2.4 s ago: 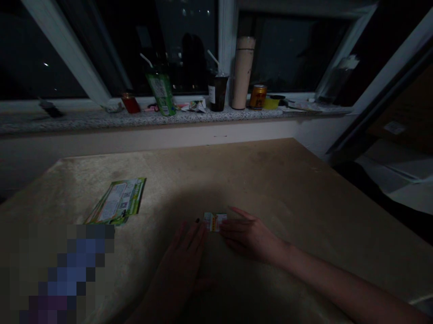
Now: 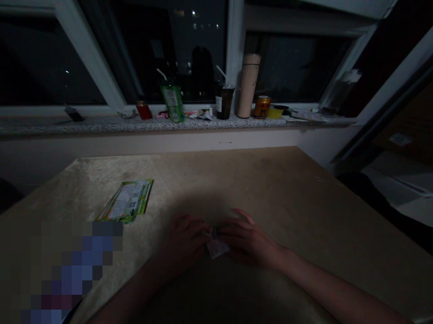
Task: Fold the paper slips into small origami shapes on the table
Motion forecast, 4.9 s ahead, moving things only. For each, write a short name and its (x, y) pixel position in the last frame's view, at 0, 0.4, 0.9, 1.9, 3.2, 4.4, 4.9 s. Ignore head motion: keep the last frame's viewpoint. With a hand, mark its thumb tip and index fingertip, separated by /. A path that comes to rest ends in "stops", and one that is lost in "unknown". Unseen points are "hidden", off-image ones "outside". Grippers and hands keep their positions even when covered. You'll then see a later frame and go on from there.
small folded printed paper slip: (216, 245) (217, 236) (218, 233) (220, 224) (218, 220) stops
left hand: (199, 242)/(211, 241) (200, 232)/(213, 231) (208, 257)/(221, 232) (207, 272)/(217, 233) (207, 277)/(218, 235) (210, 267)/(220, 235) (212, 270)/(222, 235)
right hand: (227, 250)/(216, 241) (230, 244)/(224, 244) (229, 250)/(225, 247) (231, 240)/(229, 236) (221, 221)/(230, 222) stops

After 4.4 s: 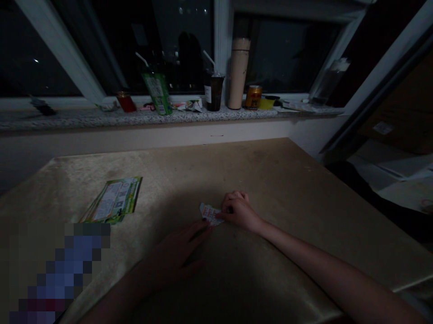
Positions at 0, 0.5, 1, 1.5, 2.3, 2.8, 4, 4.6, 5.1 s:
small folded printed paper slip: (212, 214) (211, 214) (211, 214) (212, 213) (212, 214) (214, 215) (214, 226) stops
left hand: (204, 262)/(214, 229) (207, 265)/(216, 230) (213, 263)/(216, 230) (211, 265)/(215, 232) (210, 271)/(216, 230) (206, 264)/(214, 228) (203, 244)/(211, 229) (204, 241)/(209, 221) (204, 241)/(210, 222)
right hand: (215, 216)/(224, 216) (215, 215)/(225, 215) (215, 213)/(225, 214) (213, 224)/(226, 215) (225, 220)/(229, 210) (229, 217)/(232, 210) (229, 232)/(210, 223) (219, 235)/(213, 227) (218, 236)/(213, 233)

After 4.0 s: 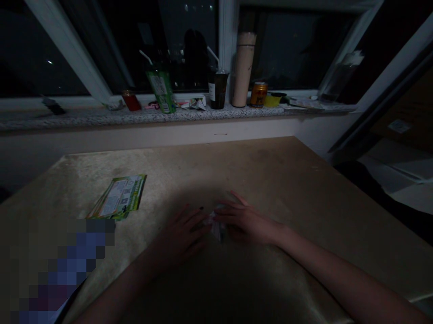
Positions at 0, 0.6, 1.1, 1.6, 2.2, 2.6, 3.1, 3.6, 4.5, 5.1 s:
left hand: (204, 243)/(213, 228) (205, 240)/(211, 220) (206, 239)/(213, 221) (203, 231)/(212, 227) (209, 232)/(210, 227) (208, 225)/(208, 226) (208, 224)/(211, 215) (205, 231)/(215, 223) (215, 265)/(214, 238) (215, 263)/(213, 237)
right hand: (231, 232)/(212, 222) (221, 234)/(215, 226) (220, 235)/(215, 232) (221, 235)/(222, 230) (217, 224)/(222, 224) (217, 222)/(218, 218) (219, 232)/(211, 230) (225, 241)/(211, 232) (229, 245)/(211, 229) (237, 231)/(223, 223)

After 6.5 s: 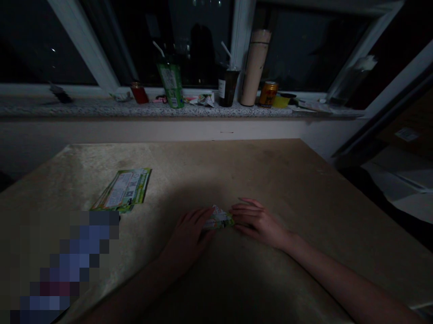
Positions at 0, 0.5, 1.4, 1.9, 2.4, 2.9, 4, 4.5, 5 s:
left hand: (210, 228)/(215, 211) (209, 228)/(220, 220) (220, 254)/(231, 225) (222, 263)/(233, 230) (225, 266)/(232, 230) (230, 272)/(235, 231) (229, 266)/(235, 230) (225, 265)/(232, 232) (206, 250)/(216, 225)
right hand: (236, 227)/(230, 222) (232, 224)/(229, 214) (234, 225)/(227, 225) (232, 228)/(236, 227) (232, 226)/(235, 224) (235, 224)/(236, 219) (233, 222)/(231, 221) (232, 225)/(220, 214) (231, 236)/(219, 218)

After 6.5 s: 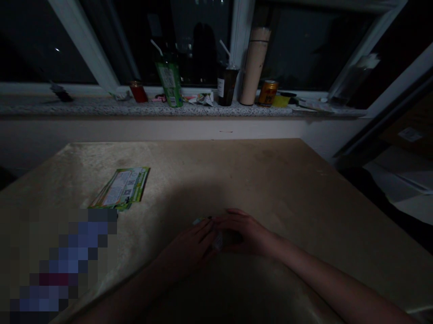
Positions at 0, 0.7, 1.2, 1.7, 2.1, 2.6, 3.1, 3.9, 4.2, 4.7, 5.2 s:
small folded printed paper slip: (215, 236) (214, 214) (217, 213) (216, 216) (216, 216) (215, 216) (214, 216) (213, 212) (211, 217) stops
left hand: (215, 251)/(220, 233) (213, 235)/(217, 231) (212, 239)/(219, 232) (206, 257)/(216, 244) (207, 258)/(218, 240) (206, 254)/(218, 240) (207, 250)/(217, 239) (211, 263)/(221, 234) (198, 221)/(203, 201) (201, 227)/(207, 206) (200, 226)/(208, 219)
right hand: (224, 254)/(214, 232) (220, 235)/(215, 229) (218, 235)/(218, 233) (217, 229)/(218, 230) (217, 231)/(217, 231) (219, 232)/(218, 225) (218, 231)/(219, 225) (225, 233)/(218, 229) (215, 242)/(214, 229) (216, 240)/(218, 232) (222, 230)/(220, 223)

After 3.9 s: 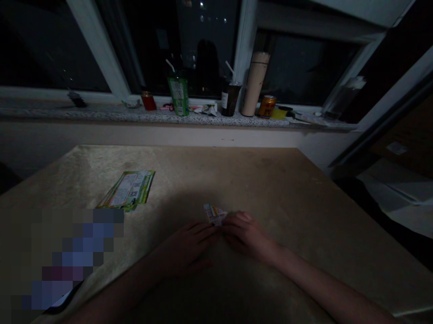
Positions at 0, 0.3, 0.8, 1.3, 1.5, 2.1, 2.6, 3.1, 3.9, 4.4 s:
left hand: (212, 264)/(222, 236) (200, 224)/(206, 204) (202, 229)/(209, 210) (202, 229)/(209, 222) (194, 228)/(210, 224) (209, 223)/(213, 221) (209, 218)/(213, 216) (212, 238)/(220, 222) (222, 264)/(219, 231) (218, 261)/(214, 229)
right hand: (226, 236)/(220, 232) (216, 244)/(215, 232) (217, 242)/(219, 234) (223, 233)/(221, 226) (224, 232)/(222, 228) (228, 219)/(224, 222) (224, 228)/(217, 225) (222, 232)/(215, 227) (232, 233)/(223, 224) (236, 233)/(224, 226)

